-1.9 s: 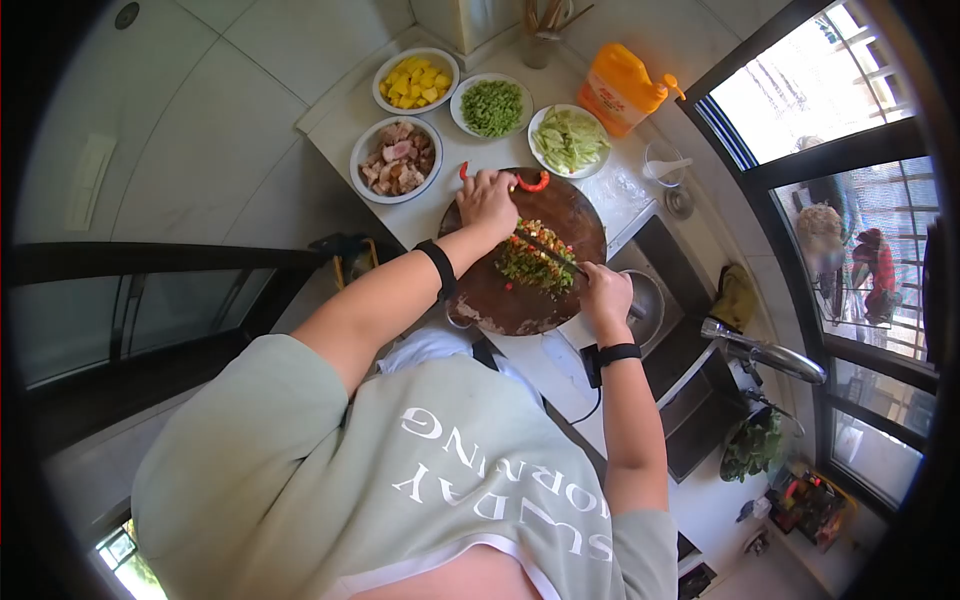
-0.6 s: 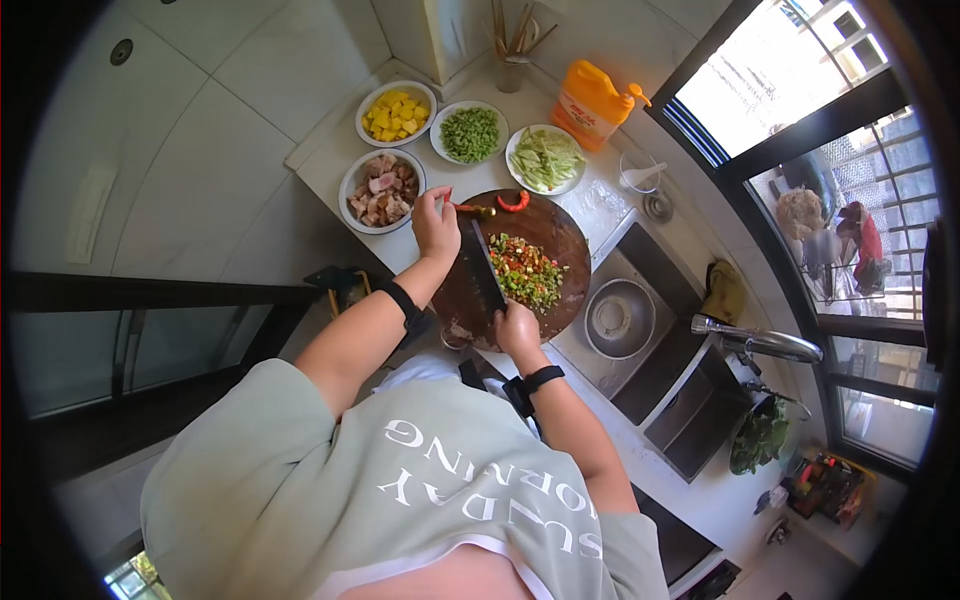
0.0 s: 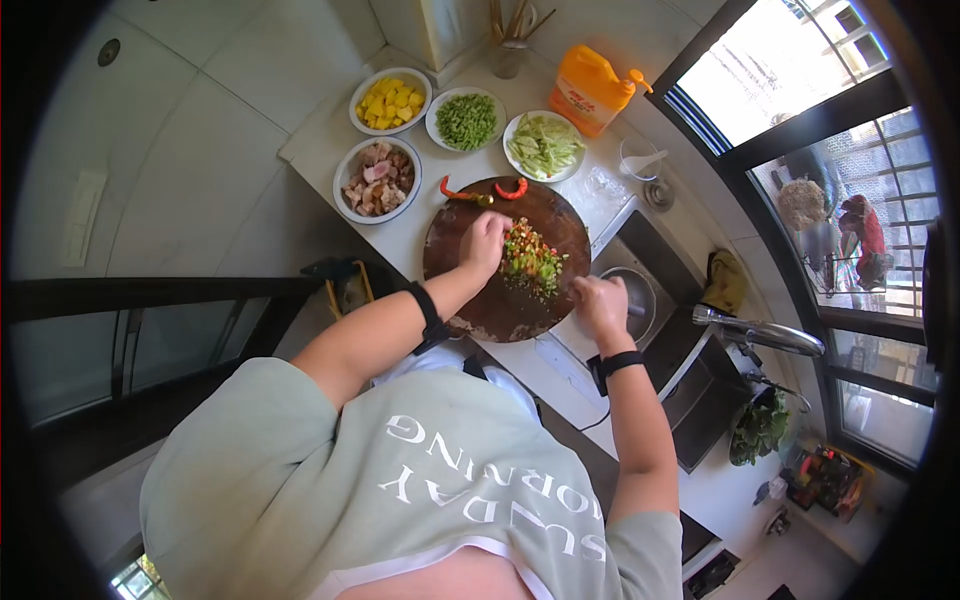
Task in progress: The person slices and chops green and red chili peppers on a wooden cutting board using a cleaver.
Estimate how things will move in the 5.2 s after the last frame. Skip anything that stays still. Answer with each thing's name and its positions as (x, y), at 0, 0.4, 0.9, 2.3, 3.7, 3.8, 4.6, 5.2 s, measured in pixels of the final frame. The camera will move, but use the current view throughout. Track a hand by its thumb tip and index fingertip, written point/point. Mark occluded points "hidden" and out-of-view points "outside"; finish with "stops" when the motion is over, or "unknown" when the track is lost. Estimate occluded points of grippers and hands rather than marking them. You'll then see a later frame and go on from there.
dark cleaver: (520, 258) (546, 257) (534, 253) (494, 299) (484, 293) (480, 292) (532, 289) (516, 287)
green chili pepper piece: (483, 199) hidden hidden (480, 282) (485, 280) (485, 282) (480, 283) (487, 281)
left hand: (499, 217)/(507, 226) (515, 186)/(516, 193) (504, 184)/(500, 193) (469, 290)/(477, 286) (469, 291)/(474, 285) (469, 290)/(470, 286) (477, 277)/(478, 266) (465, 276)/(467, 273)
right hand: (575, 290)/(576, 295) (578, 279)/(580, 280) (575, 277)/(575, 271) (533, 339)/(527, 326) (509, 343)/(511, 338) (507, 338)/(509, 334) (539, 341)/(544, 345) (530, 337)/(533, 335)

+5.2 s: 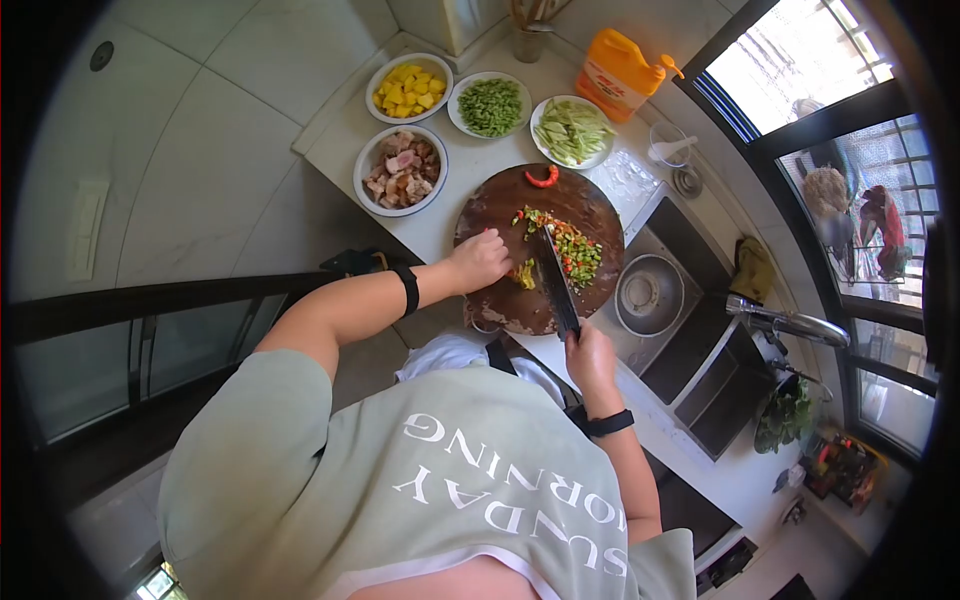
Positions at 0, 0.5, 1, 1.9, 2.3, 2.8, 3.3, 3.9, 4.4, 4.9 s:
dark cleaver: (554, 279) (532, 278) (528, 276) (521, 276) (516, 270) (511, 264) (508, 259) (511, 239) (501, 241) (497, 237)
left hand: (499, 268)/(501, 265) (496, 279)/(506, 273) (492, 278)/(498, 272) (498, 276)/(505, 270) (500, 276)/(506, 269) (499, 275)/(506, 269) (499, 275)/(505, 268) (479, 265)/(477, 255) stops
right hand: (570, 331)/(571, 329) (565, 333)/(566, 323) (561, 329)/(561, 319) (553, 320)/(553, 312) (544, 316)/(548, 309) (535, 310)/(542, 308) (530, 303)/(535, 302) (531, 288)/(541, 291) (521, 289)/(530, 291) (525, 285)/(530, 285)

